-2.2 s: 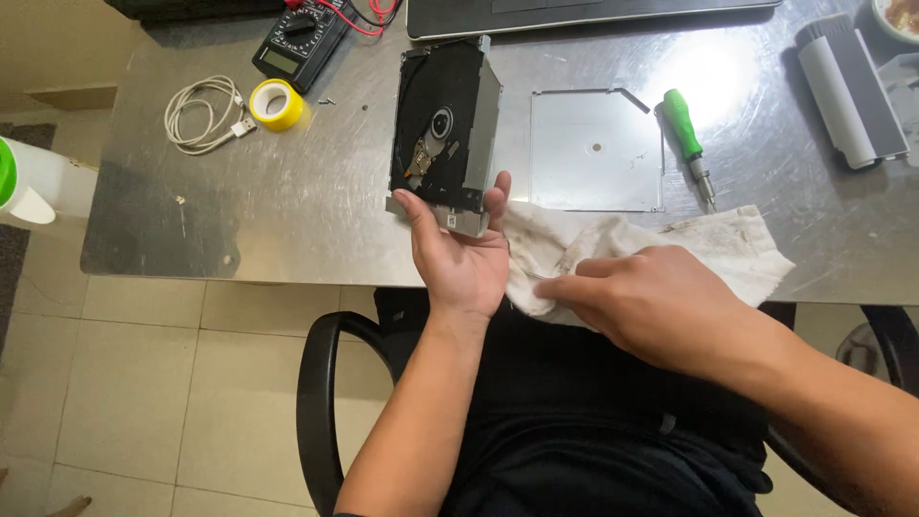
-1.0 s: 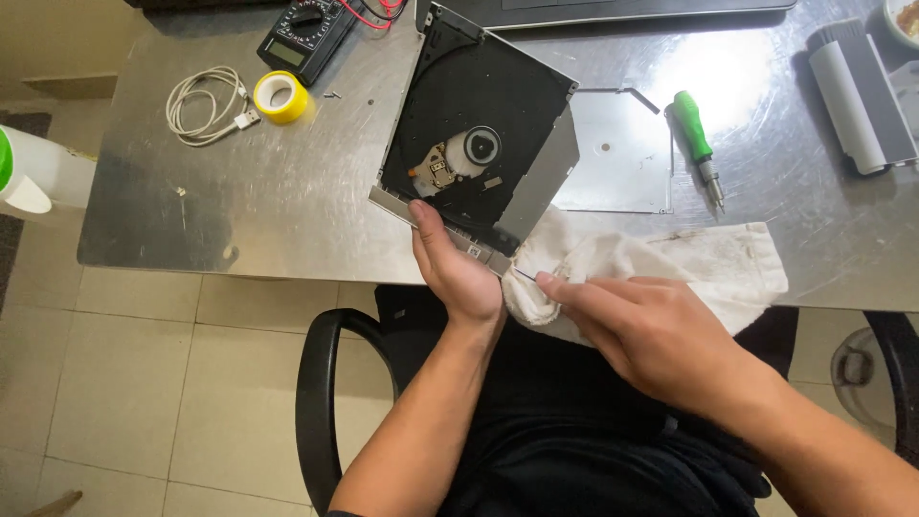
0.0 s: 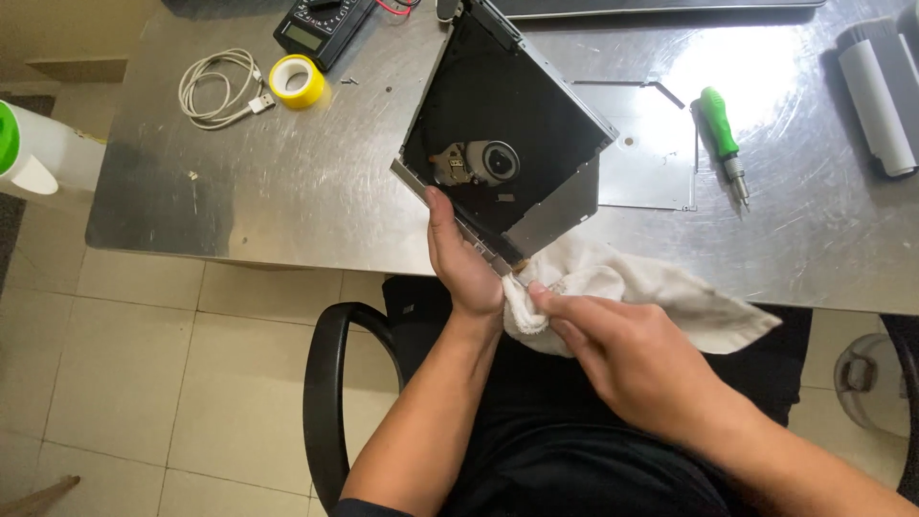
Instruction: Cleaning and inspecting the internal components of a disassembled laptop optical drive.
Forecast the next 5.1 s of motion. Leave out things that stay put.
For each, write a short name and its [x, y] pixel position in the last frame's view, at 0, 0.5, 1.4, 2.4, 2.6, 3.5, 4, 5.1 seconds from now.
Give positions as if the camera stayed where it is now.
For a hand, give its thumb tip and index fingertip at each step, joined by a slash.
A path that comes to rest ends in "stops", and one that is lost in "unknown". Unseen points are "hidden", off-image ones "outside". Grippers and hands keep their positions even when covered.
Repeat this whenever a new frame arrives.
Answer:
laptop optical drive: [504, 139] [512, 142] [516, 137] [483, 127] [514, 135] [501, 137] [538, 152] [527, 147]
stained white cloth: [632, 287] [539, 332] [551, 343] [551, 334] [543, 337] [556, 335] [572, 339] [580, 341]
blue-handled screwdriver: [549, 302] [564, 318] hidden [666, 399] hidden hidden [579, 300] hidden
left hand: [428, 193]/[460, 156] [432, 200]/[453, 162] [438, 196]/[457, 165] [434, 175]/[477, 154] [451, 184]/[523, 187] [436, 198]/[498, 185] [460, 207]/[515, 185] [461, 202]/[521, 173]
right hand: [552, 332]/[533, 298] [550, 336]/[552, 309] [542, 305]/[529, 284] [560, 301]/[547, 283] [544, 304]/[541, 285] [585, 325]/[569, 319] [599, 321]/[564, 269] [598, 315]/[590, 295]

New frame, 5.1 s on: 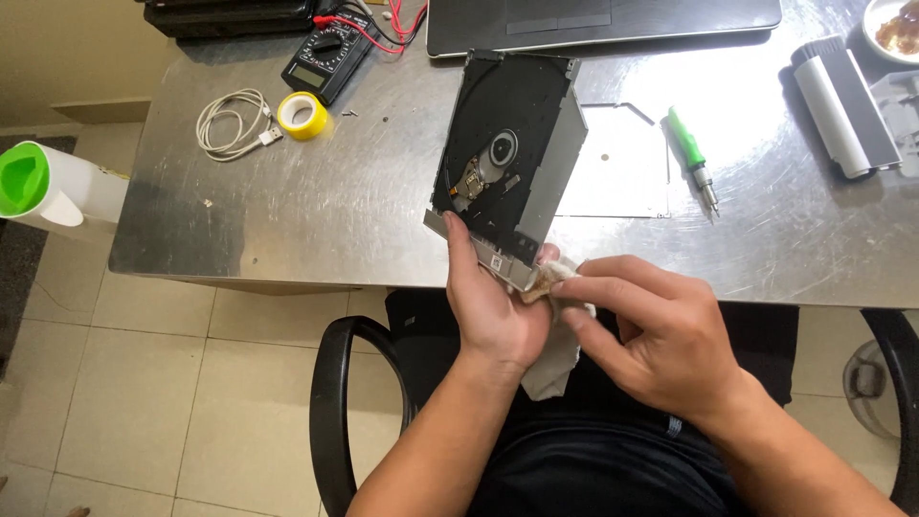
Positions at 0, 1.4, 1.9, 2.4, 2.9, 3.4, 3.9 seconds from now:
laptop optical drive: [505, 162] [477, 174] [473, 168] [523, 161] [528, 166] [532, 177] [491, 149]
stained white cloth: [556, 333] [556, 333] [559, 338] [554, 352] [551, 357] [556, 360] [560, 343]
left hand: [447, 213]/[502, 186] [427, 250]/[454, 214] [418, 250]/[442, 203] [451, 268]/[466, 217] [449, 258]/[439, 208] [458, 256]/[445, 197] [470, 258]/[414, 203]
right hand: [571, 309]/[563, 291] [556, 288]/[570, 295] [564, 300]/[575, 288] [559, 308]/[574, 307] [557, 308]/[562, 310] [566, 321]/[578, 328] [571, 300]/[575, 299]

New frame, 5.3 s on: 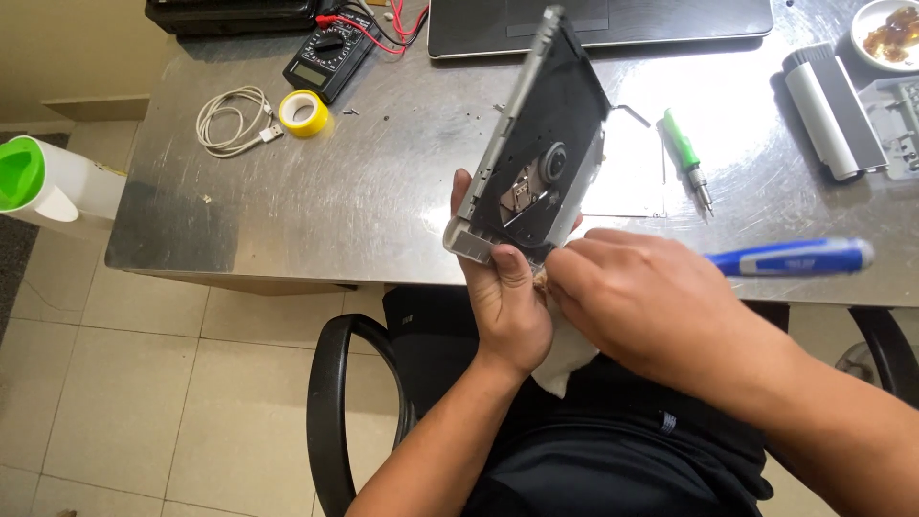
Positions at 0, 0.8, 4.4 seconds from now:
laptop optical drive: [534, 151] [499, 165] [509, 211]
stained white cloth: [566, 345] [580, 327] [743, 172]
blue-handled screwdriver: [761, 260] hidden [803, 223]
left hand: [502, 248]/[457, 184] [407, 247]/[482, 165] [533, 287]/[442, 170]
right hand: [554, 291]/[587, 294] [613, 267]/[616, 267] [769, 156]/[749, 136]

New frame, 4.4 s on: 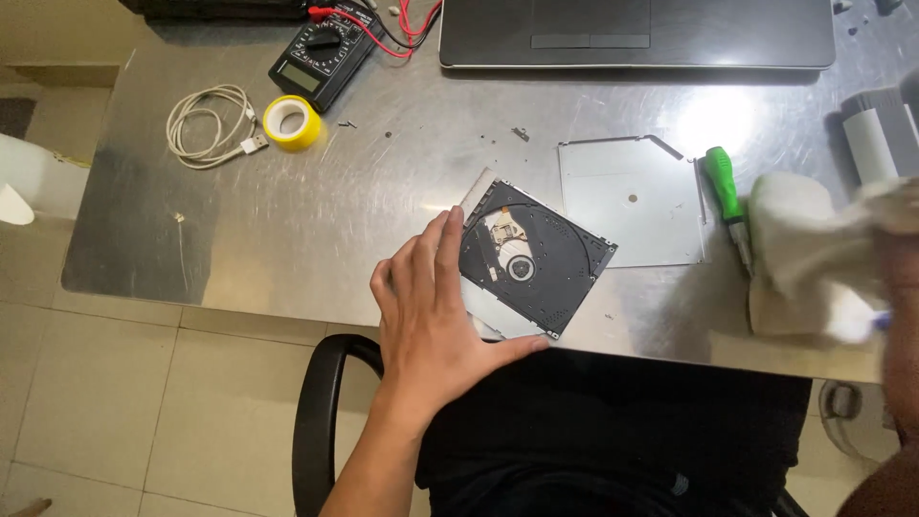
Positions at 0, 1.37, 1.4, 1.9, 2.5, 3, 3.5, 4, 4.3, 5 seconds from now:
laptop optical drive: [528, 261] [534, 345] [533, 346] [573, 315] [564, 292] [568, 294] [572, 294] stops
stained white cloth: [818, 258] [653, 262] [654, 263] [675, 260] [721, 267] stops
blue-handled screwdriver: [879, 320] [711, 309] [711, 311] hidden hidden hidden [877, 282] stops
left hand: [549, 347]/[453, 211] [552, 405]/[511, 235] [552, 405]/[509, 236] [553, 409]/[519, 241] [562, 384]/[535, 269] [570, 390]/[544, 279] [572, 386]/[538, 265] [573, 386]/[542, 266] [574, 386]/[544, 266] [572, 396]/[528, 262]
right hand: [846, 236]/[816, 199] [564, 280]/[527, 248] [564, 284]/[525, 249] [697, 192]/[703, 163] [851, 220]/[860, 191] [806, 231]/[829, 214] [602, 376]/[594, 309] [587, 369]/[582, 297] [610, 374]/[601, 331] [673, 287]/[680, 244]

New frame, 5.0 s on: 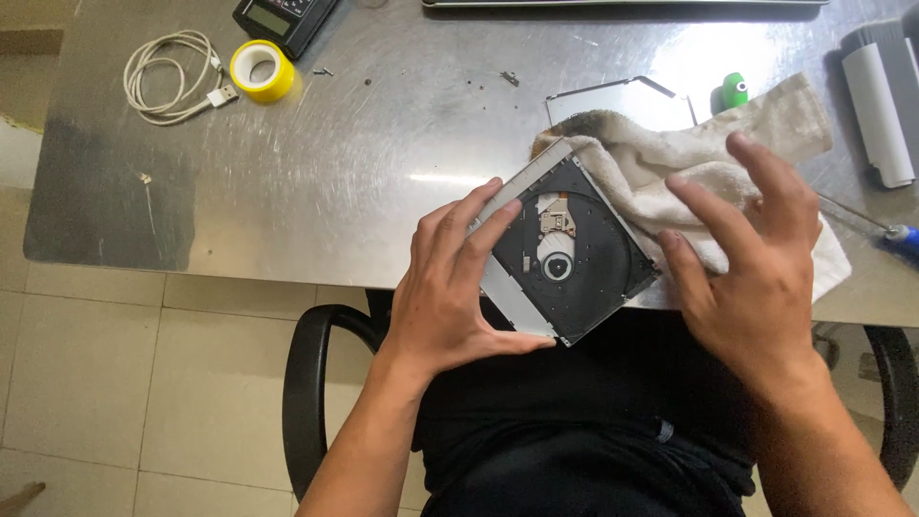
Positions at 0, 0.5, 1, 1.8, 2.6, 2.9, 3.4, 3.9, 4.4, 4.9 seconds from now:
laptop optical drive: [563, 244] [494, 214] [481, 216] [496, 209] [495, 209] [476, 200] [492, 184] [392, 236] [418, 264] [528, 378]
stained white cloth: [696, 172] [803, 89] outside outside hidden hidden hidden hidden hidden hidden
silver metal drive cover plate: [625, 103] [625, 103] [625, 103] [625, 103] [625, 103] [625, 103] [625, 103] [641, 172] [662, 197] [634, 340]
left hand: [561, 346]/[513, 209] [526, 294]/[402, 181] [518, 275]/[396, 183] [538, 280]/[412, 180] [443, 297]/[450, 125] [441, 285]/[427, 140] [407, 211]/[399, 136] [329, 257]/[340, 222] [361, 305]/[353, 256] [502, 417]/[495, 334]
right hand: [661, 232]/[669, 186] [868, 86]/[871, 93] outside outside [617, 263]/[633, 196] [564, 240]/[592, 123] [586, 168]/[614, 89] [598, 300]/[613, 230] [717, 249]/[726, 251] [693, 292]/[685, 268]

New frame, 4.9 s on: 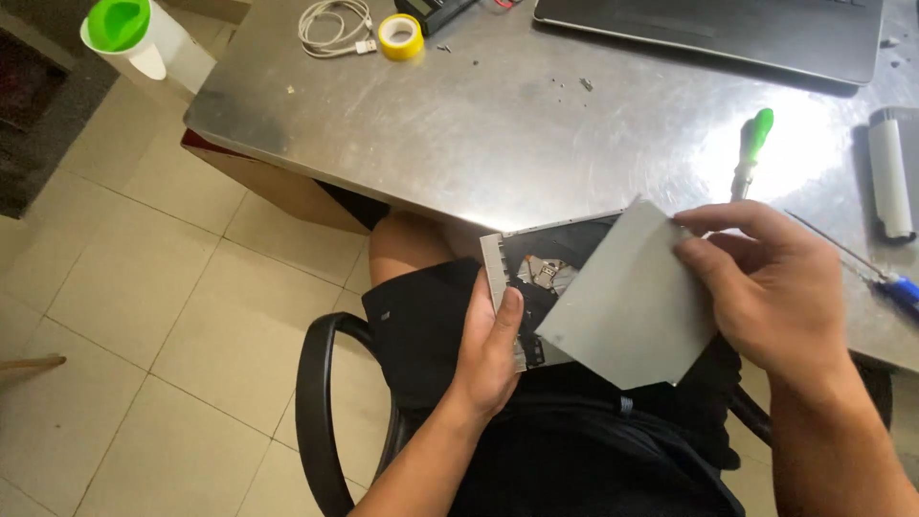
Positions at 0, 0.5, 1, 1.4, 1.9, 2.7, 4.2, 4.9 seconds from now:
laptop optical drive: [538, 280] [587, 307] [619, 322] [646, 336] [642, 323] [641, 287] [640, 325] [684, 299]
silver metal drive cover plate: [632, 297] [659, 334] [681, 362] [672, 367] [667, 343] [644, 296] [640, 347] [682, 323]
left hand: [512, 290]/[520, 251] [608, 331]/[599, 287] [614, 305]/[629, 291] [634, 297]/[656, 293] [620, 316]/[641, 266] [591, 288]/[595, 244] [596, 348]/[586, 317] [619, 377]/[646, 299]
right hand: [686, 243]/[684, 222] [631, 413]/[653, 286] [637, 435]/[673, 321] [627, 427]/[653, 319] [648, 421]/[663, 288] [760, 327]/[803, 246] [752, 360]/[793, 342] [622, 393]/[762, 278]

